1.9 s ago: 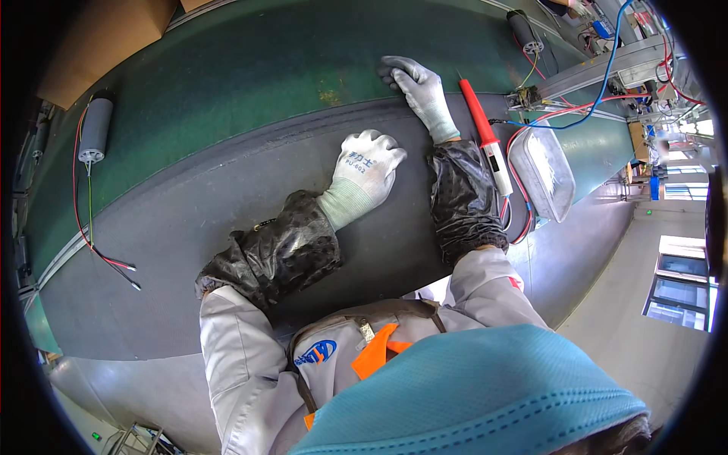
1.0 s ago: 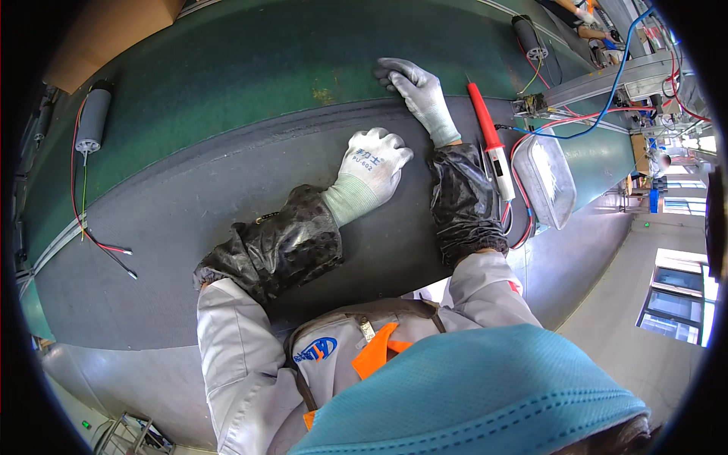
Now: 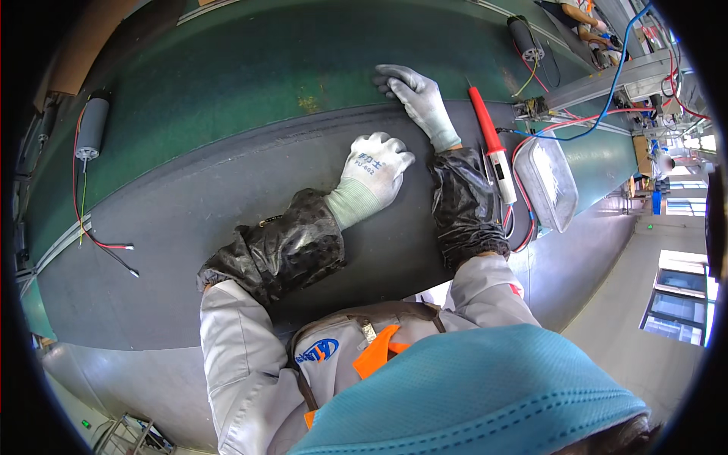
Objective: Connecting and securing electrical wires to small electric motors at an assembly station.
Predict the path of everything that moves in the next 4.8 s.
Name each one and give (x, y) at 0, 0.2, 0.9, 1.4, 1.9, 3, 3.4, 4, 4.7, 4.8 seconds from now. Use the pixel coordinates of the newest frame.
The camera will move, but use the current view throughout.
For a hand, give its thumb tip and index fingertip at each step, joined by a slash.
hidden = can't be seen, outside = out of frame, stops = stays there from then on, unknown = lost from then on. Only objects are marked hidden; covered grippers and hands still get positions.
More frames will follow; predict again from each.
gray cylindrical motor with wires: (526, 39) (526, 39) (526, 39) (526, 39) (526, 39) (526, 39) (526, 39) (460, 26) (336, 246) (331, 296)
left hand: (396, 170)/(407, 161) (396, 170)/(407, 162) (393, 168)/(405, 161) (390, 169)/(404, 160) (394, 167)/(407, 161) (394, 149)/(408, 140) (396, 163)/(411, 152) (396, 159)/(406, 151) (322, 163)/(331, 142) (314, 197)/(316, 174)
right hand: (391, 81)/(379, 70) (391, 82)/(379, 71) (384, 83)/(373, 71) (380, 86)/(368, 74) (386, 85)/(374, 71) (454, 35)/(451, 34) (536, 41)/(544, 47) (460, 30)/(478, 17) (347, 275)/(326, 246) (346, 263)/(314, 241)

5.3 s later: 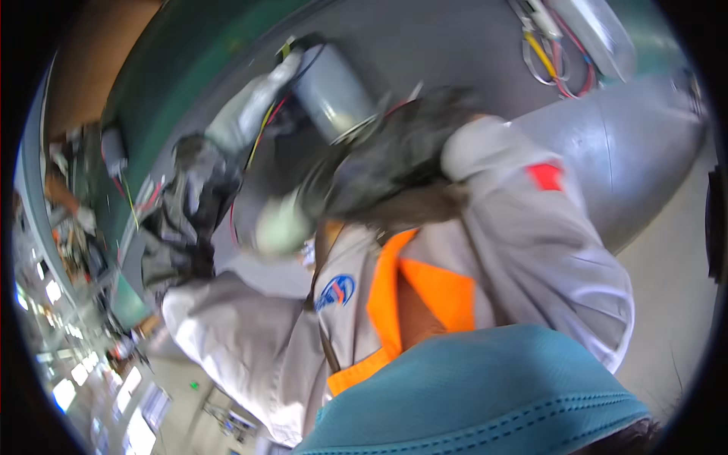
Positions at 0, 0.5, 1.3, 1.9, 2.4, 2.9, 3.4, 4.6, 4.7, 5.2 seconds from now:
gray cylindrical motor with wires: (332, 91) (303, 106) (316, 130) (323, 123) (326, 125) (341, 134) (335, 128) (365, 109) (366, 108) (368, 113)
white zip tie: hidden hidden hidden hidden hidden (306, 97) hidden (351, 35) (366, 28) (362, 16)
left hand: (276, 57)/(283, 74) (261, 74)/(263, 93) (287, 98)/(284, 100) (294, 85)/(290, 97) (294, 82)/(294, 106) (276, 83)/(291, 111) (279, 62)/(299, 67) (333, 60)/(323, 38) (334, 54)/(324, 41) (363, 62)/(358, 47)
right hand: (273, 242)/(271, 235) (552, 7)/outside outside outside outside (341, 79)/(329, 69) (339, 81)/(316, 72) (371, 19)/(371, 19) (386, 10)/(388, 16) outside

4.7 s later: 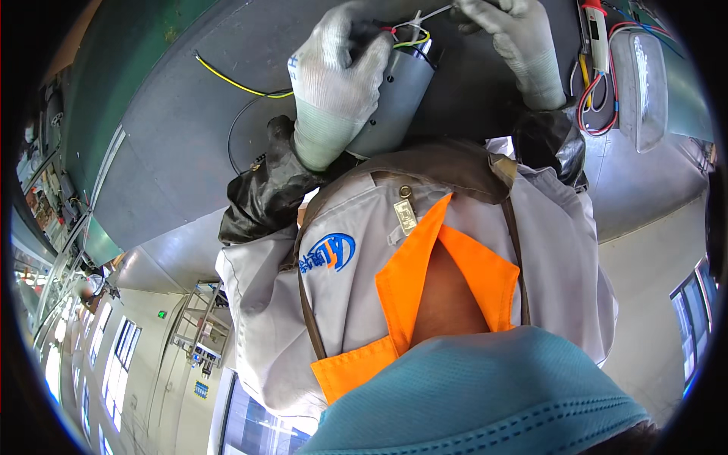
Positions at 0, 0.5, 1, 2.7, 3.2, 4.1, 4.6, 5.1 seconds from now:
gray cylindrical motor with wires: (396, 97) (415, 96) (400, 105) (339, 116) (312, 104) hidden hidden hidden
scissors with a yellow handle: (584, 55) (584, 55) (584, 55) (461, 68) (524, 30) stops
blue test lead with a black clip: hidden hidden hidden hidden hidden (622, 8) (414, 17) (424, 1)
white zip tie: (430, 15) (434, 3) (410, 30) hidden hidden hidden hidden hidden
left hand: (384, 36)/(377, 15) (411, 49)/(413, 32) (387, 66)/(393, 52) outside (337, 121)/(316, 53) (243, 138)/(257, 118) (252, 51)/(276, 31) outside
right hand: outside/(457, 6) outside outside (459, 97)/(465, 38) (422, 88)/(424, 90) (628, 11)/outside (389, 47)/(367, 20) (403, 16)/outside

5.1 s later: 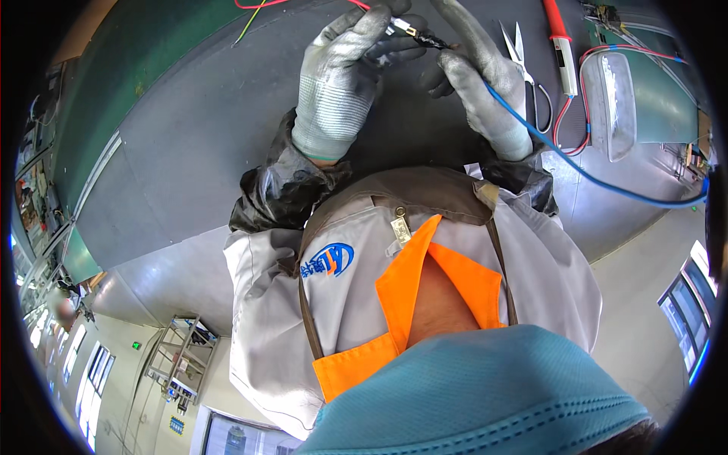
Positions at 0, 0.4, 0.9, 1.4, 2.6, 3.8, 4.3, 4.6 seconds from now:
red and white test probe: (560, 38) (560, 38) (560, 38) (560, 38) outside hidden (572, 39) (572, 39)
blue test lead with a black clip: (430, 41) (427, 43) (425, 44) (411, 52) (420, 71) outside hidden hidden
left hand: (373, 11)/(401, 11) (365, 16)/(398, 15) (374, 31)/(398, 21) (373, 39)/(407, 39) (364, 60)/(386, 54) (353, 10)/outside (383, 16)/outside outside
right hand: (444, 56)/(438, 7) (443, 65)/(436, 12) (437, 71)/(434, 18) (421, 71)/(410, 20) outside unknown

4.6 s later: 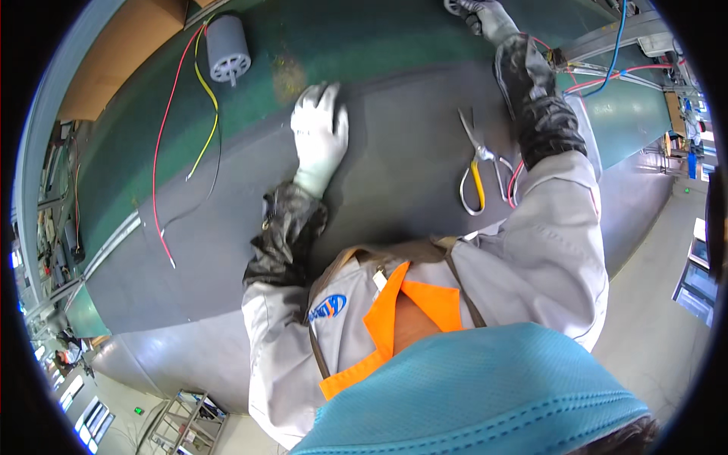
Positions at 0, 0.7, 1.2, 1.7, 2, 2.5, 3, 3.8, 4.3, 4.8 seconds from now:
gray cylindrical motor with wires: (461, 6) (301, 222) (298, 216) (332, 223) (323, 194) (332, 228) (339, 228) (359, 242) (333, 253) (339, 243)
white zip tie: hidden hidden hidden hidden hidden hidden hidden (504, 173) (326, 209) (340, 189)
left hand: (344, 108)/(337, 84) (281, 217)/(292, 205) (275, 225)/(282, 218) (296, 195)/(295, 214) (302, 160)/(287, 155) (291, 190)/(295, 199) (307, 189)/(298, 188) (321, 192)/(311, 208) (306, 206)/(313, 222) (327, 181)/(330, 177)
right hand: (460, 3)/outside (351, 204)/(333, 174) (281, 160)/(244, 154) (303, 324)/(300, 316) (314, 313)/(298, 298) (598, 207)/(597, 198) (561, 132)/(566, 131) (528, 159)/(520, 148) (362, 242)/(345, 237) (364, 201)/(348, 179)

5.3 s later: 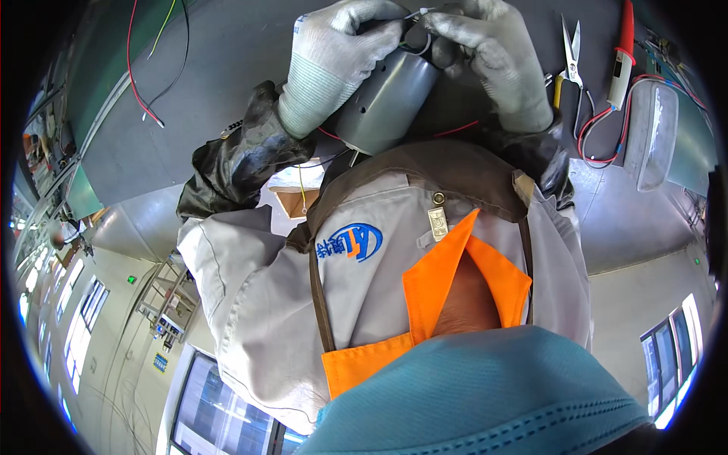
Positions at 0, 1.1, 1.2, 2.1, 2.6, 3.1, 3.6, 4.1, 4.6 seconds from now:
gray cylindrical motor with wires: (388, 100) (410, 97) (413, 96) (400, 103) (392, 109) (391, 103) (370, 104) hidden hidden
scissors with a yellow handle: (571, 75) (571, 75) (571, 75) (543, 91) (568, 108) (502, 94) (567, 56) stops
white zip tie: (416, 14) (433, 26) (435, 24) (480, 35) (442, 36) (428, 36) hidden hidden hidden
left hand: (391, 29)/(395, 15) (414, 48)/(417, 35) (412, 47)/(417, 31) (416, 58)/(418, 28) outside outside (273, 126)/(263, 42) outside (254, 94)/(267, 91)
right hand: (438, 7)/outside outside outside (564, 75)/(582, 67) (559, 144)/(575, 119) (478, 127)/(505, 74) (502, 77)/(507, 64) outside (663, 68)/(666, 55)

